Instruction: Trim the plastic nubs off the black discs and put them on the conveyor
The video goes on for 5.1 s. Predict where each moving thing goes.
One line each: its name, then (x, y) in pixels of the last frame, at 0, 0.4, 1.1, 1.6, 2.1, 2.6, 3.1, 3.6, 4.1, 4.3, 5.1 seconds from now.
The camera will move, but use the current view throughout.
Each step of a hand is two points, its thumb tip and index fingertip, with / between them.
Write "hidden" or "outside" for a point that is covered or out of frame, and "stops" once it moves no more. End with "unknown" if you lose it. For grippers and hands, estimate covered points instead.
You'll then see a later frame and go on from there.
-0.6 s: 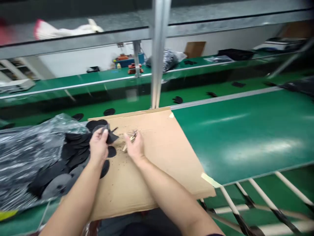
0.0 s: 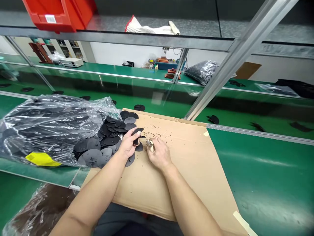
small metal nippers: (150, 144) (151, 145) (149, 145) (154, 142) (148, 144) (146, 147) (145, 147) (143, 145) (140, 147) (137, 149) (141, 145)
stack of black discs on a pin: (137, 134) (138, 135) (139, 136) (140, 133) (138, 136) (141, 140) (141, 141) (134, 129) (134, 128) (133, 126) (132, 129)
left hand: (142, 133)/(139, 128) (142, 133)/(139, 129) (143, 134)/(140, 130) (141, 132)/(136, 129) (139, 131)/(139, 130) (143, 134)/(143, 133) (142, 134)/(143, 134) (132, 126)/(130, 127) (135, 129)/(130, 128) (133, 129)/(128, 128) (135, 130)/(132, 129)
right hand: (149, 147)/(149, 141) (149, 147)/(149, 144) (153, 149)/(150, 147) (152, 145)/(151, 137) (148, 147)/(147, 136) (147, 151)/(144, 140) (148, 151)/(145, 142) (140, 147)/(141, 141) (138, 151)/(139, 144) (137, 153)/(137, 147) (142, 147)/(141, 143)

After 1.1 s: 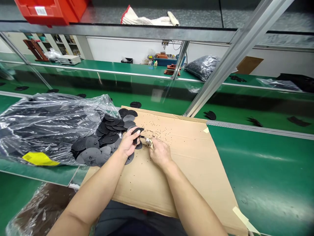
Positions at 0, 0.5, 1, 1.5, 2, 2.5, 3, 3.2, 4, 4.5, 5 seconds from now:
small metal nippers: (149, 142) (153, 139) (148, 142) (145, 145) (145, 145) (142, 143) (139, 144) (136, 147) (140, 143) (143, 142) (162, 141)
stack of black discs on a pin: (137, 134) (138, 130) (135, 134) (138, 138) (138, 139) (131, 126) (131, 125) (129, 123) (129, 127) (132, 127) (144, 135)
black plastic disc: (139, 145) (139, 145) (139, 145) (139, 145) (139, 145) (139, 145) (137, 146) (136, 143) (139, 141) (142, 145) (152, 141)
left hand: (142, 132)/(139, 128) (139, 130)/(135, 126) (138, 128)/(138, 128) (142, 132)/(142, 131) (141, 131)/(142, 131) (131, 124)/(129, 125) (133, 127)/(128, 126) (132, 127)/(127, 126) (134, 127)/(130, 126) (137, 128)/(134, 127) (149, 141)/(146, 131)
right hand: (152, 147)/(149, 145) (151, 143)/(151, 134) (147, 145)/(146, 134) (146, 148)/(143, 138) (148, 149)/(144, 140) (140, 145)/(140, 139) (137, 149)/(138, 141) (136, 151)/(136, 145) (141, 145)/(140, 141) (147, 144)/(143, 142) (153, 141)/(156, 138)

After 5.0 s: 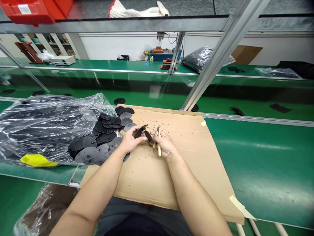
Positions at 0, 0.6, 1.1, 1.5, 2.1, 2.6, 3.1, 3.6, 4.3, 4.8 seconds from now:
small metal nippers: (158, 136) (155, 135) (155, 136) (153, 136) (154, 137) (151, 140) (150, 139) (151, 139) (156, 137) (163, 134)
stack of black discs on a pin: (140, 131) (140, 132) (142, 134) (141, 134) (142, 134) (142, 133) (141, 133) (141, 133) (138, 129) (137, 97)
left hand: (145, 137)/(143, 128) (144, 132)/(143, 128) (146, 136)/(146, 130) (144, 136)/(144, 132) (145, 136)/(145, 132) (142, 131)/(143, 129) (142, 131)/(143, 129) (141, 130)/(143, 129) (141, 129)/(138, 122) (141, 100)/(142, 95)
right hand: (150, 137)/(152, 134) (147, 135)/(148, 132) (147, 137)/(150, 137) (146, 137)/(146, 134) (146, 136)/(149, 139) (146, 138)/(143, 135) (146, 137)/(142, 134) (146, 137)/(143, 134) (150, 134)/(149, 131) (159, 130)/(157, 131)

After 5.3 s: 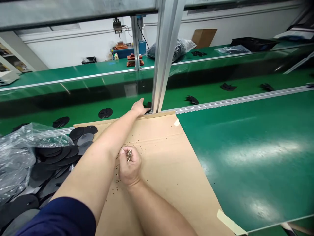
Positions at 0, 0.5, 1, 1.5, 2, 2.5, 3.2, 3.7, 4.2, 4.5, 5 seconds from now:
small metal nippers: (129, 155) (126, 152) (122, 159) (120, 162) (117, 164) (116, 170) (114, 160) (107, 166) (107, 165) (107, 165) (108, 163)
stack of black discs on a pin: (148, 106) (127, 110) (87, 177) (87, 177) (78, 173) (78, 181) (68, 174) (69, 172) (72, 170) (73, 170) (75, 169)
left hand: (149, 110)/(144, 100) (131, 113)/(126, 106) (89, 169)/(95, 159) (93, 177)/(103, 159) (93, 166)/(95, 161) (84, 169)/(93, 158) (89, 162)/(89, 156) (89, 162)/(89, 155) (90, 162)/(89, 157) stops
right hand: (123, 151)/(121, 153) (118, 150)/(122, 146) (112, 158)/(115, 150) (110, 162)/(113, 161) (104, 167)/(110, 156) (107, 168)/(107, 168) (108, 162)/(110, 149) (103, 169)/(104, 161) (105, 168)/(105, 160) (105, 168)/(105, 161) (112, 165)/(107, 160)

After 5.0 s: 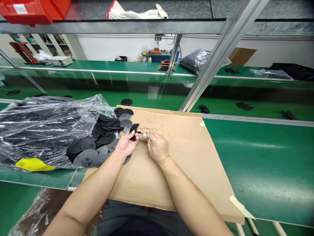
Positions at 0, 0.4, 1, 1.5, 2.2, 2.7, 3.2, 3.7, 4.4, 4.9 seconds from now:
small metal nippers: (146, 137) (149, 137) (143, 142) (141, 143) (132, 156) (128, 161) (154, 137) stops
stack of black discs on a pin: (134, 130) (133, 128) (133, 136) (134, 138) (124, 124) (124, 125) (137, 129) (138, 131) (140, 135) (139, 135)
black plastic disc: (127, 159) (127, 159) (127, 159) (127, 159) (124, 158) (125, 159) (144, 139) (143, 135) (146, 135) hidden
left hand: (135, 132)/(135, 129) (134, 129)/(132, 127) (137, 131)/(138, 129) (137, 131)/(137, 129) (122, 122)/(121, 122) (126, 125)/(123, 124) (137, 129)/(136, 127) (142, 135)/(139, 125) (144, 136)/(142, 130) (144, 137)/(143, 131)
right hand: (149, 140)/(145, 135) (149, 138)/(147, 134) (143, 145)/(139, 139) (145, 145)/(140, 140) (131, 156)/(127, 154) (130, 161)/(125, 160) (146, 139)/(147, 137) (145, 136)/(147, 135) stops

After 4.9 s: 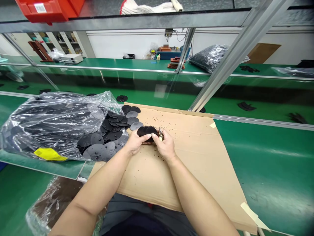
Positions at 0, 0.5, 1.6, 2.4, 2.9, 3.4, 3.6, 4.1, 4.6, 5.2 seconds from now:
small metal nippers: (160, 135) (160, 137) (157, 142) (161, 138) (171, 135) (177, 137) (178, 137) (177, 135) (157, 141) (162, 141)
stack of black discs on a pin: (147, 133) (148, 134) (149, 133) (143, 129) (143, 95) (147, 101) stops
stack of black discs on a pin: (203, 110) (203, 110) (203, 110) (203, 110) (203, 110) (218, 104) (223, 102) (201, 126) (149, 132) (146, 136)
left hand: (151, 135)/(151, 130) (152, 136)/(152, 132) (149, 132)/(152, 132) (148, 127)/(146, 123) (152, 100)/(152, 93) (188, 107)/(186, 104) (188, 105)/(187, 104) (163, 122)/(160, 121) (152, 132)/(153, 128) (138, 119)/(147, 128)
right hand: (153, 134)/(155, 133) (152, 136)/(156, 138) (151, 139)/(148, 136) (157, 135)/(156, 132) (167, 130)/(166, 131) (175, 131)/(173, 132) (176, 131)/(173, 132) (173, 129)/(173, 127) (150, 141)/(152, 129) (158, 137)/(156, 137)

